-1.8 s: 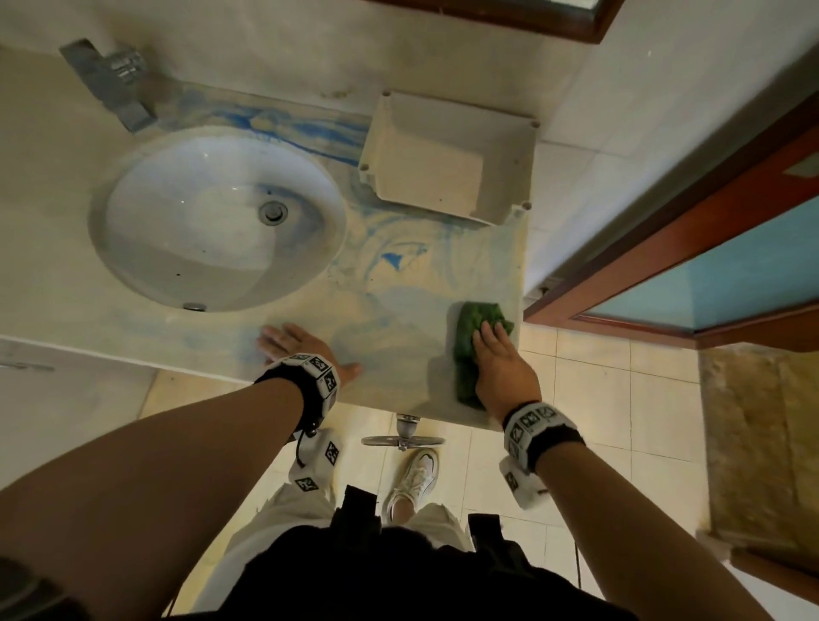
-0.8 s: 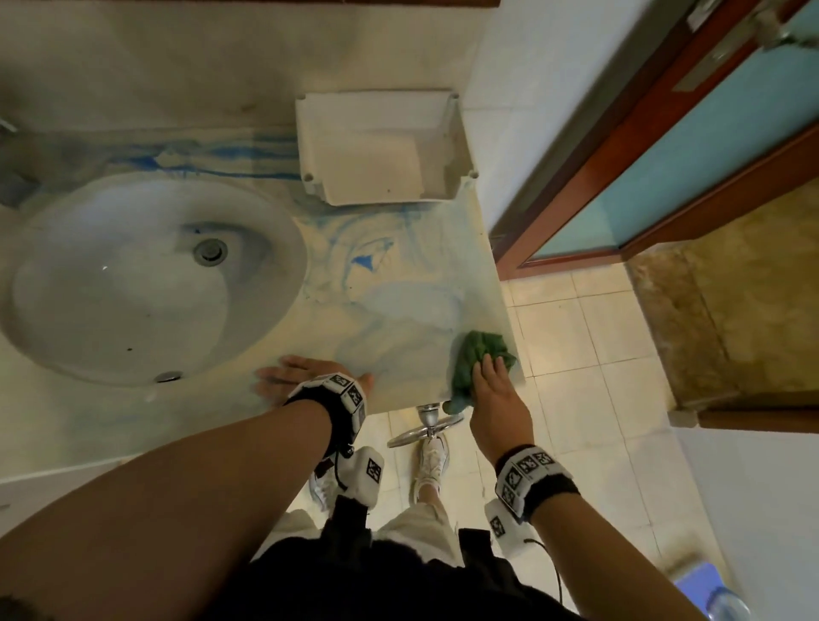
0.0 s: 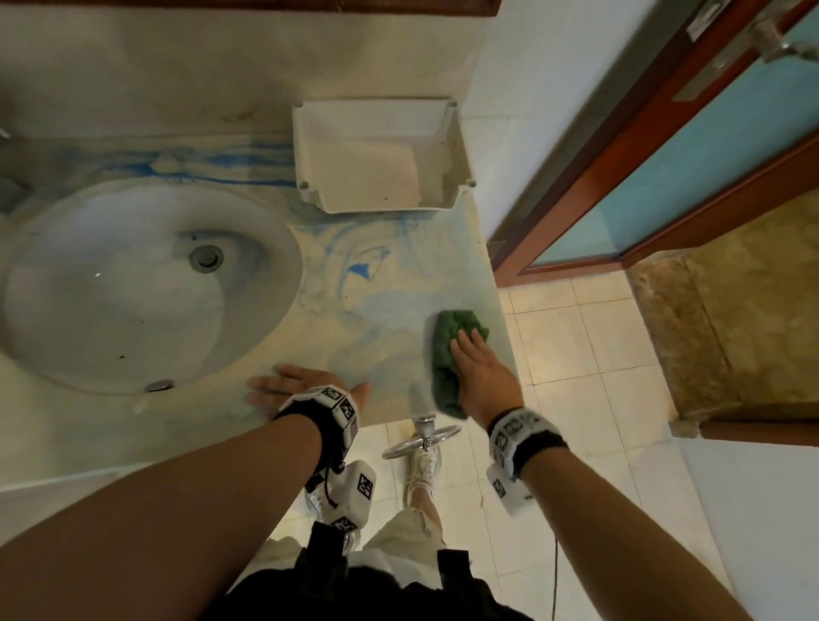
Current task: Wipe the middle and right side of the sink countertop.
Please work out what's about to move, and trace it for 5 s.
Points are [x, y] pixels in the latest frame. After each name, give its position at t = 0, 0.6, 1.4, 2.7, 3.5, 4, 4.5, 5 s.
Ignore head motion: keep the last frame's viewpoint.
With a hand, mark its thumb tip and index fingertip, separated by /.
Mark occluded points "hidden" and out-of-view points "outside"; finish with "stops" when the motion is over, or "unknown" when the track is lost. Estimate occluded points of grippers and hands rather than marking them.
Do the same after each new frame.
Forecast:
green cleaning cloth: [453, 352] [434, 347] [373, 318] [377, 300] [385, 291] [426, 346] [395, 339] [355, 344]
left hand: [371, 373]/[274, 372] [371, 381]/[270, 370] [371, 384]/[272, 368] [372, 384]/[267, 362] [373, 383]/[265, 362] [350, 379]/[263, 357] [304, 389]/[198, 384] [325, 331]/[311, 296]
right hand: [455, 377]/[453, 334] [456, 382]/[436, 348] [390, 342]/[364, 305] [397, 326]/[370, 285] [393, 320]/[383, 277] [433, 363]/[422, 323] [411, 365]/[394, 324] [390, 329]/[371, 313]

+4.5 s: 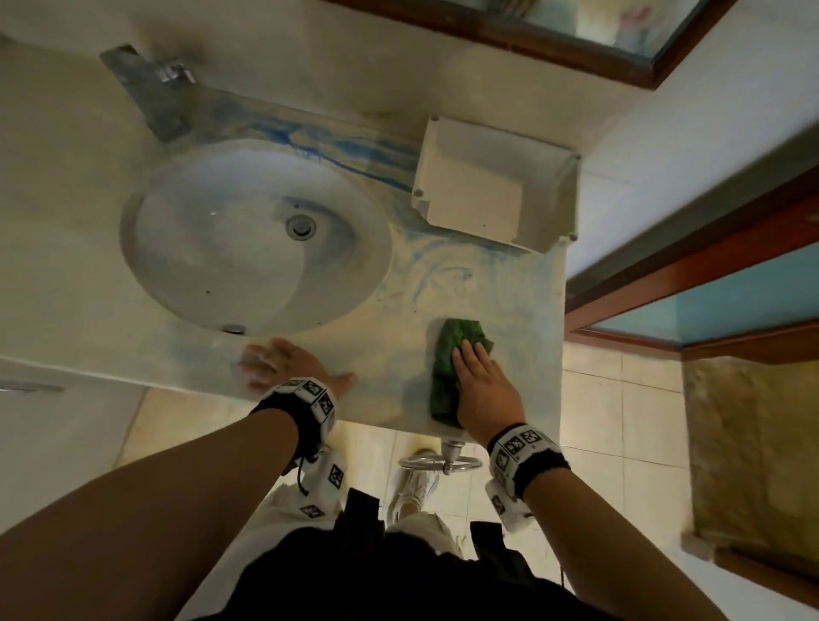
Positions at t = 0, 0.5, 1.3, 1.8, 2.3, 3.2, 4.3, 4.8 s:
green cleaning cloth: [453, 360] [428, 356] [414, 340] [418, 317] [426, 316] [394, 360] [395, 333] [440, 362]
left hand: [356, 376]/[269, 340] [402, 333]/[397, 296] [426, 316]/[445, 308] [380, 305]/[374, 296] [393, 348]/[437, 313] [408, 351]/[408, 352] [393, 295]/[398, 291] [425, 373]/[440, 363]
right hand: [460, 389]/[456, 345] [463, 352]/[453, 333] [456, 349]/[468, 265] [439, 327]/[454, 319] [427, 285]/[435, 297] [413, 378]/[455, 309] [417, 366]/[415, 351] [427, 371]/[439, 332]

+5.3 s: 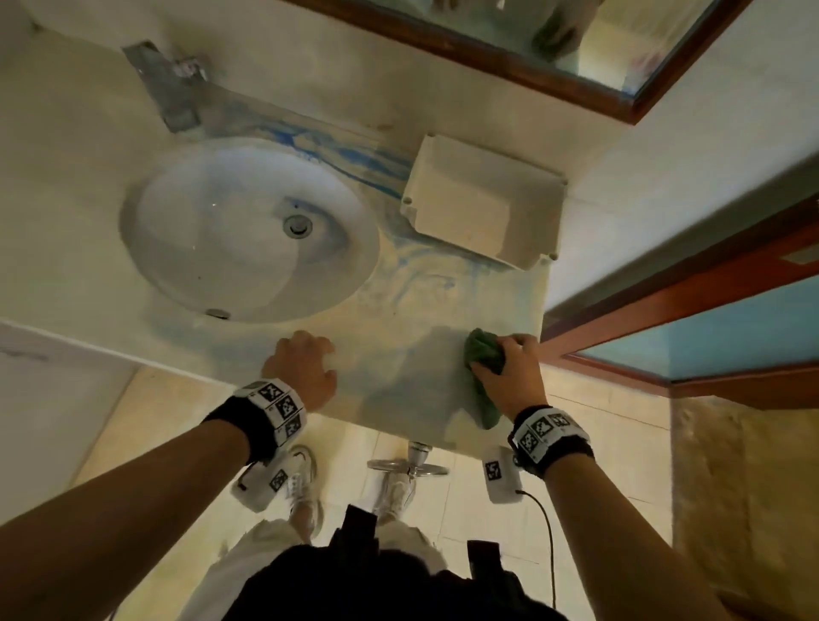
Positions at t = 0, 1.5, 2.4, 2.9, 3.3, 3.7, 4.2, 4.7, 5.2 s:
green cleaning cloth: [482, 366] [443, 385] [384, 349] [365, 363] [415, 386] [445, 385] [428, 310] [384, 281] [392, 297]
left hand: [333, 371]/[331, 350] [327, 393]/[288, 336] [329, 394]/[289, 334] [331, 395]/[290, 334] [327, 395]/[289, 333] [330, 395]/[288, 334] [372, 374]/[340, 306] stops
right hand: [477, 362]/[490, 346] [449, 423]/[432, 389] [392, 381]/[368, 353] [373, 403]/[353, 375] [441, 446]/[412, 407] [450, 433]/[431, 387] [426, 338]/[410, 306] [387, 310]/[366, 277] [394, 327]/[373, 294]

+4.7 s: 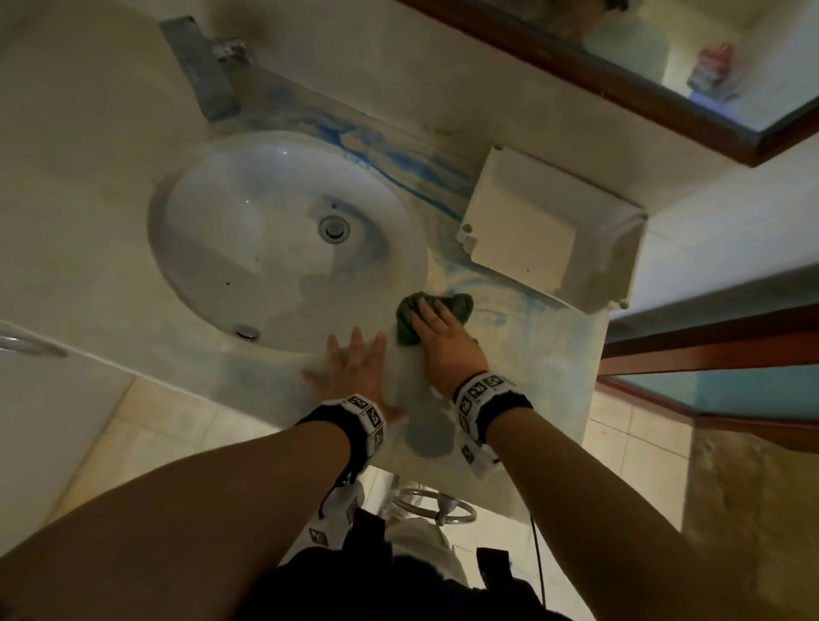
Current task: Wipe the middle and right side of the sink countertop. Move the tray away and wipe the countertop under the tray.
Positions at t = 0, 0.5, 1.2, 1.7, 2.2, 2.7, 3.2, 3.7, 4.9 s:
green cleaning cloth: [430, 314] [437, 333] [418, 331] [485, 389] [504, 359] [478, 316] [514, 313] [526, 329] [531, 419]
white plastic tray: [553, 230] [553, 230] [553, 230] [553, 230] [553, 230] [553, 230] [553, 230] [553, 230] [545, 249]
left hand: [410, 415]/[382, 334] [408, 412]/[381, 332] [406, 411]/[380, 332] [423, 408]/[377, 335] [449, 398]/[376, 336] [451, 398]/[377, 335] [452, 397]/[375, 334] [451, 393]/[371, 331] [477, 253]/[458, 268]
right hand: [430, 347]/[410, 308] [436, 367]/[416, 327] [424, 364]/[397, 327] [492, 426]/[467, 391] [513, 390]/[491, 358] [486, 342]/[463, 315] [520, 343]/[499, 311] [528, 359]/[510, 326] [616, 310]/[620, 313]

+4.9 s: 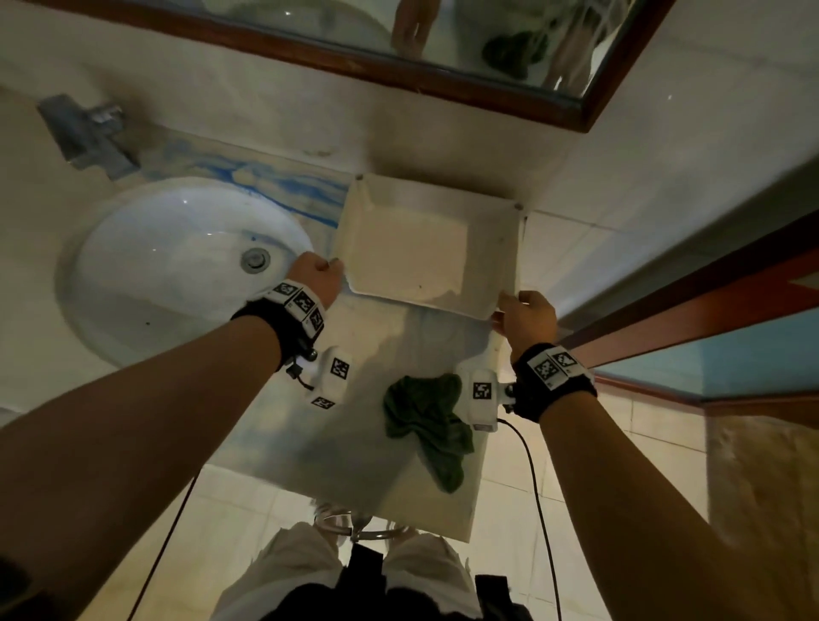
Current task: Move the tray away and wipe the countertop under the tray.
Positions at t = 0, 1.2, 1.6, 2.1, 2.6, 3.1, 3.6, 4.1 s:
white plastic tray: [429, 246] hidden hidden outside outside outside outside outside

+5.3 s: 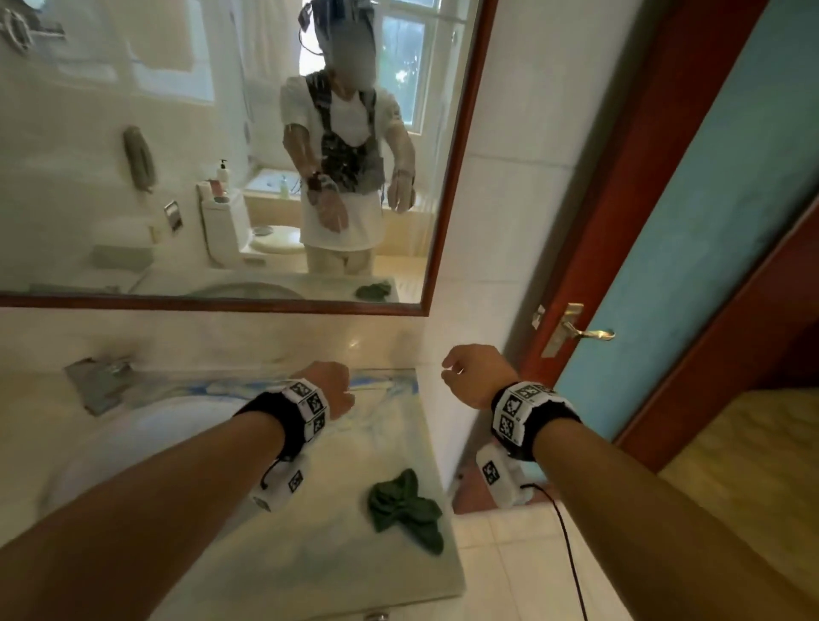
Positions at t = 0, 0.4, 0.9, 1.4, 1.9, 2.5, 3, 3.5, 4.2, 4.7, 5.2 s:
green cleaning cloth: [404, 507] [392, 482] [410, 485] [423, 446] [418, 432] [414, 430] [418, 444] [416, 444] [412, 421] [410, 402] [384, 370]
left hand: [351, 394]/[344, 390] [360, 473]/[362, 455] [355, 507]/[357, 460] [387, 505]/[368, 453] [386, 506]/[367, 453] [388, 506]/[369, 454] [394, 499]/[364, 452] [401, 483]/[345, 451] [403, 466]/[344, 446] stops
right hand: [445, 369]/[443, 366] [407, 502]/[395, 476] [415, 522]/[397, 499] [423, 476]/[412, 455] [421, 459]/[406, 442] [418, 453]/[405, 438] [427, 475]/[409, 465] [432, 478]/[416, 471] [427, 452]/[408, 444] [419, 428]/[400, 417] [389, 386]/[369, 379]

